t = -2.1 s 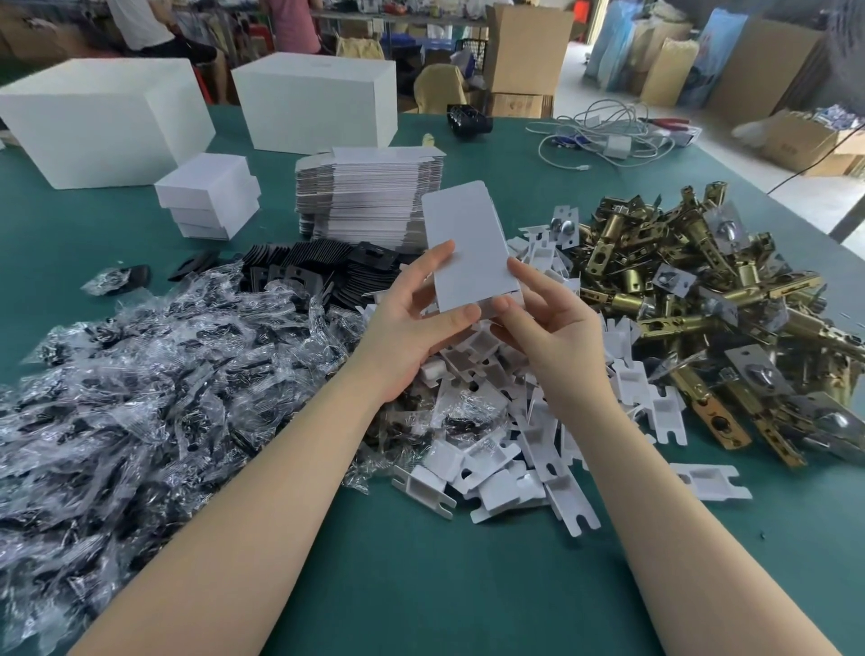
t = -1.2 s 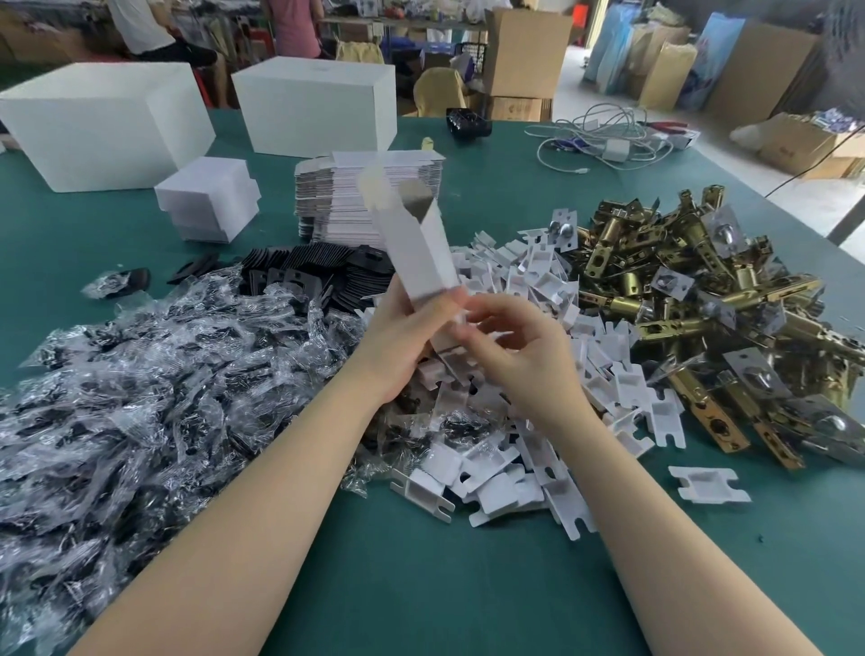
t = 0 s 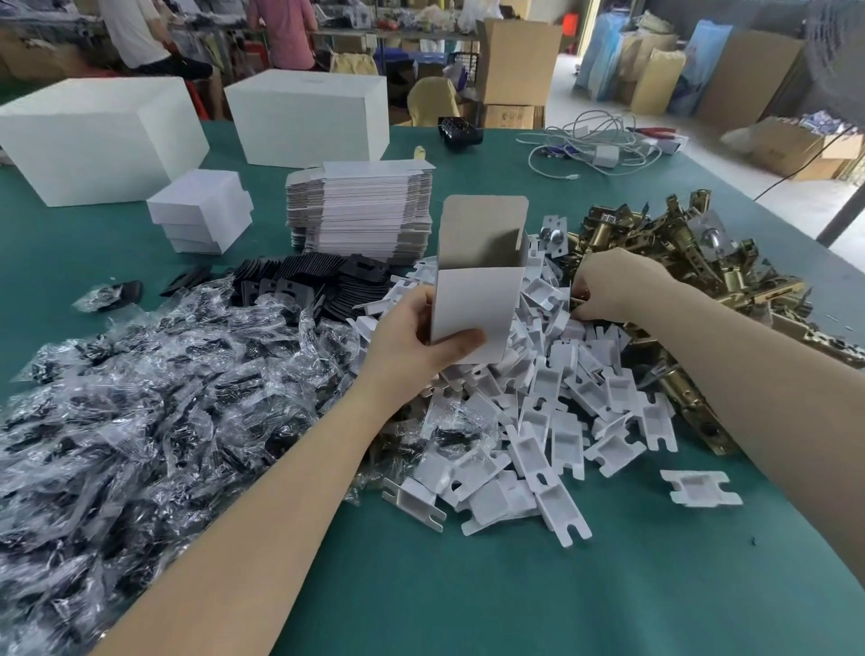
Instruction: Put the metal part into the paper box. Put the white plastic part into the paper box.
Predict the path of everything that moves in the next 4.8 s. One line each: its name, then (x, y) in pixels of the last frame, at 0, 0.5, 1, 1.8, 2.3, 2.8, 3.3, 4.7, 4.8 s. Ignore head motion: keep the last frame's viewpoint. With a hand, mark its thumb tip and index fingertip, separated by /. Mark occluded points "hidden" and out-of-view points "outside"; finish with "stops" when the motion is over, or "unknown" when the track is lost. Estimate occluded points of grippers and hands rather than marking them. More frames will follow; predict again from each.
brass door latch: hidden hidden (584, 311) (618, 105) (507, 196) (480, 255) hidden hidden hidden
right hand: (575, 309)/(583, 299) (626, 278)/(613, 251) (578, 320)/(585, 312) (660, 63)/(654, 61) (519, 164)/(516, 141) (474, 254)/(471, 247) (460, 257)/(460, 264) (528, 361)/(523, 345) (531, 355)/(528, 351)

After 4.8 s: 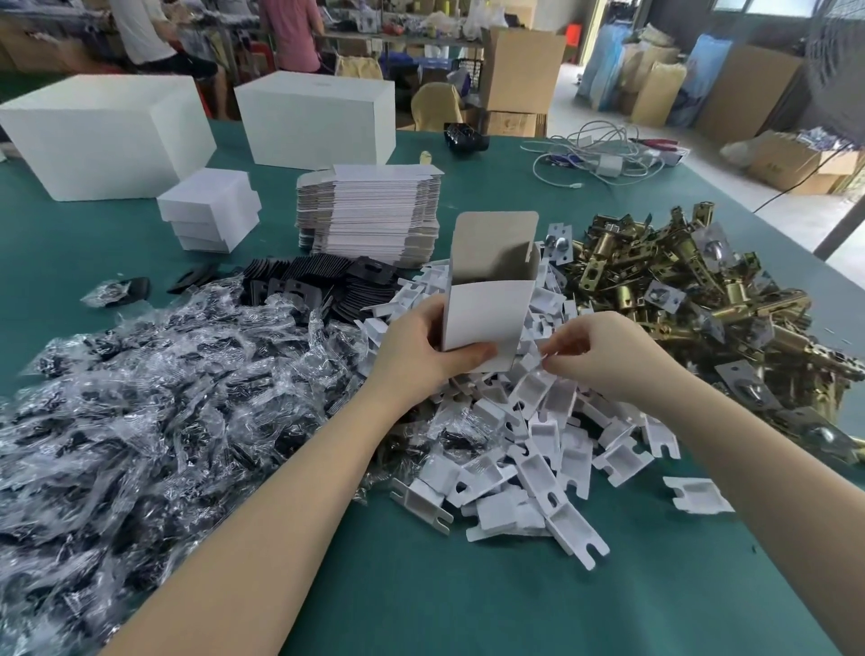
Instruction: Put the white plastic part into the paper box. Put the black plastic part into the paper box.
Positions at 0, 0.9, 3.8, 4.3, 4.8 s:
white paper box: (488, 308) (488, 310) hidden hidden (481, 338)
white plastic bracket: (541, 354) (581, 188) hidden hidden hidden
black plastic plate: hidden hidden (310, 265) (323, 257) (472, 253)
right hand: (537, 361)/(535, 356) (613, 180)/(609, 179) (323, 259)/(337, 241) (310, 233)/(323, 226) (460, 263)/(459, 229)

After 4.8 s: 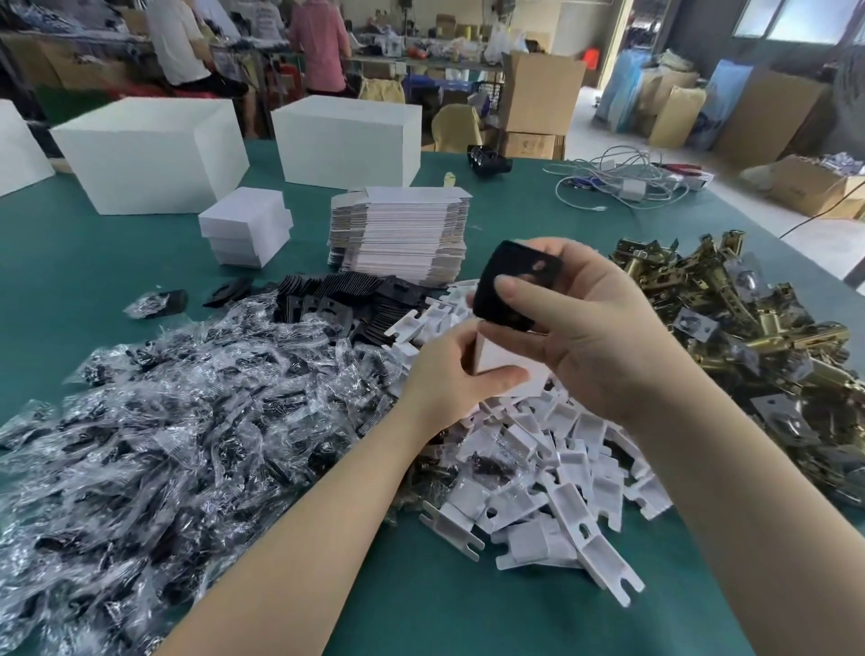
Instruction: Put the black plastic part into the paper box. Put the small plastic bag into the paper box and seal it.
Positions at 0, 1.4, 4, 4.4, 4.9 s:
white paper box: (511, 363) (525, 341) (521, 322) (517, 333) (518, 332)
black plastic plate: (515, 284) (519, 306) hidden hidden hidden
small clear bag of screws: hidden hidden (376, 243) (547, 253) (529, 288)
right hand: (504, 294)/(502, 260) (534, 305)/(506, 307) (399, 224)/(397, 229) (555, 223)/(542, 210) (521, 268)/(509, 252)

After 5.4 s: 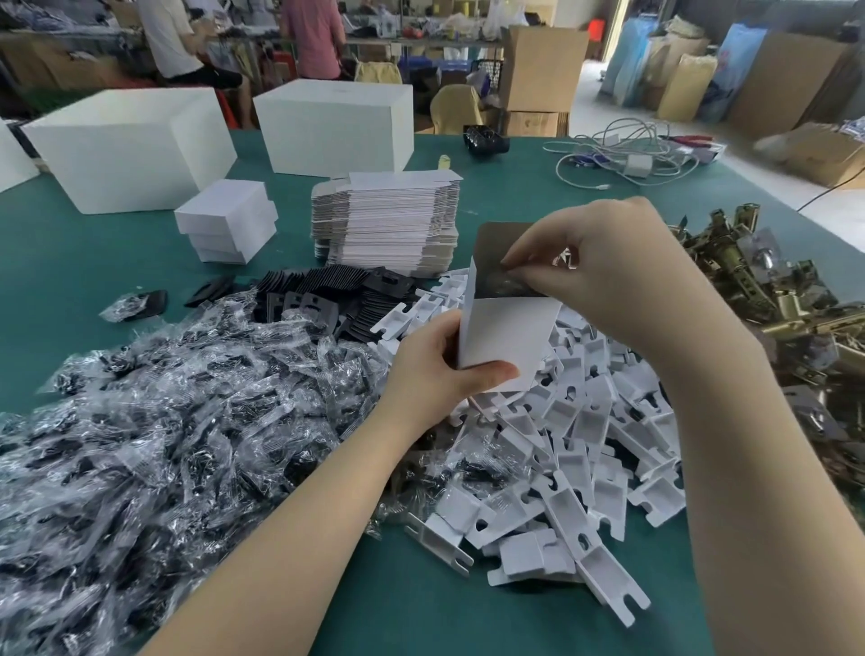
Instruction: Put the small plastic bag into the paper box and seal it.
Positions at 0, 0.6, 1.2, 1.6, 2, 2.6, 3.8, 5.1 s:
white paper box: (510, 327) (502, 324) (503, 325) (507, 324) (501, 325) (500, 333) (499, 341) (502, 343)
left hand: (517, 367)/(500, 324) (513, 365)/(494, 324) (514, 367)/(499, 324) (512, 370)/(502, 314) (496, 303)/(475, 235) (481, 277)/(506, 279) (506, 288)/(510, 277) (508, 284)/(512, 272)
right hand: (515, 266)/(501, 261) (509, 271)/(490, 263) (571, 262)/(524, 230) (557, 285)/(569, 264) (540, 299)/(548, 270) (551, 278)/(542, 289) (540, 294)/(521, 283) (544, 285)/(543, 283)

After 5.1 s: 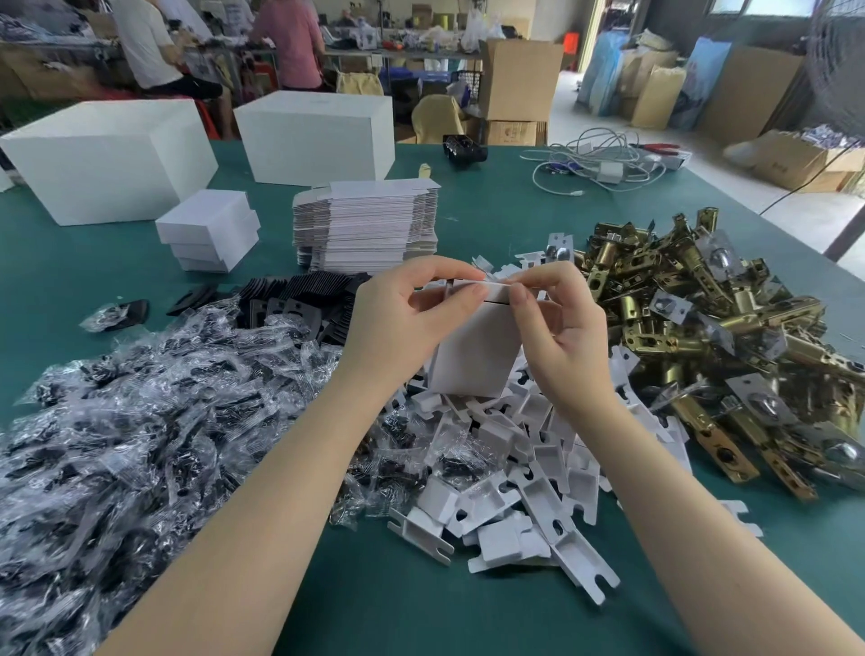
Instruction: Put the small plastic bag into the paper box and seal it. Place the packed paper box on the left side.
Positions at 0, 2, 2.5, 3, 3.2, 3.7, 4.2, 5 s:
white paper box: (477, 341) (471, 333) (200, 151) (185, 198) (202, 200) (198, 193) (193, 200) (193, 200)
white paper box: (368, 188) (368, 188) (368, 188) (368, 188) (368, 188) (368, 188) (375, 186) (405, 183)
left hand: (481, 285)/(484, 274) (471, 338)/(484, 271) (185, 148)/(180, 157) (177, 189)/(185, 204) (192, 184)/(187, 219) (184, 199)/(206, 208) (381, 206)/(380, 166) (370, 176)/(379, 201)
right hand: (516, 286)/(513, 283) (503, 294)/(506, 268) (509, 294)/(502, 271) (475, 322)/(465, 305) (474, 328)/(461, 309) (477, 329)/(464, 314) (476, 333)/(462, 316) (499, 270)/(517, 234)

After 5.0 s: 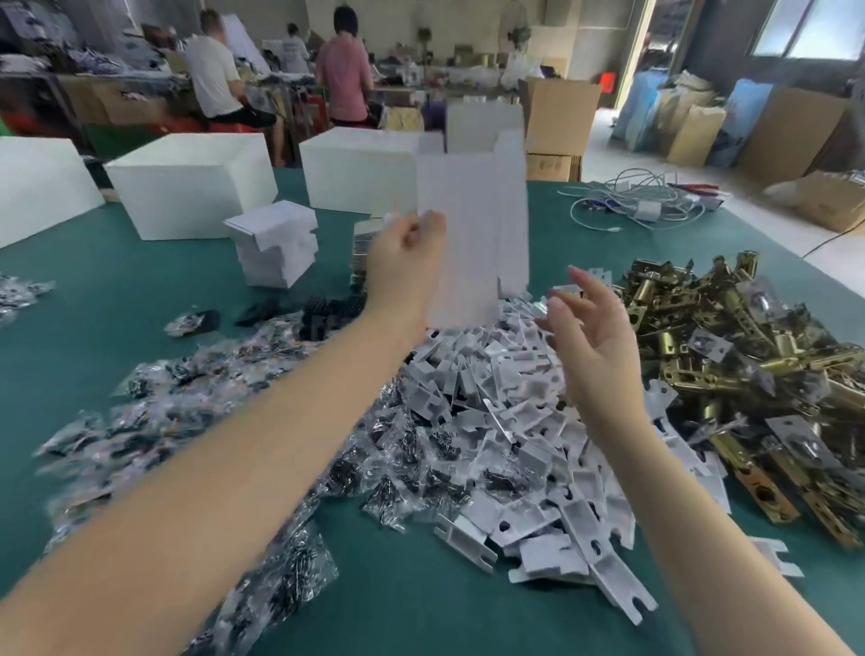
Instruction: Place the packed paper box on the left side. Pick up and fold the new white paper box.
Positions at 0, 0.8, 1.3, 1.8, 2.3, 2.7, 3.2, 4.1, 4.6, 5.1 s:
white paper box: (470, 223) (509, 356) (505, 357) (521, 343) (525, 341) (518, 345) (519, 352) (519, 363) (538, 364) (564, 360)
left hand: (436, 215)/(443, 236) (471, 364)/(489, 330) (470, 358)/(481, 321) (532, 378)/(513, 317) (530, 364)/(510, 314) (535, 374)/(486, 313) (507, 381)/(486, 334) (505, 390)/(509, 363) (522, 392)/(501, 323) (537, 410)/(539, 330)
right hand: (549, 302)/(567, 271) (535, 404)/(532, 332) (523, 412)/(535, 352) (534, 394)/(520, 359) (554, 391)/(547, 353) (546, 390)/(534, 363) (539, 406)/(522, 371) (544, 405)/(531, 356) (551, 401)/(579, 342) (575, 372)/(582, 337)

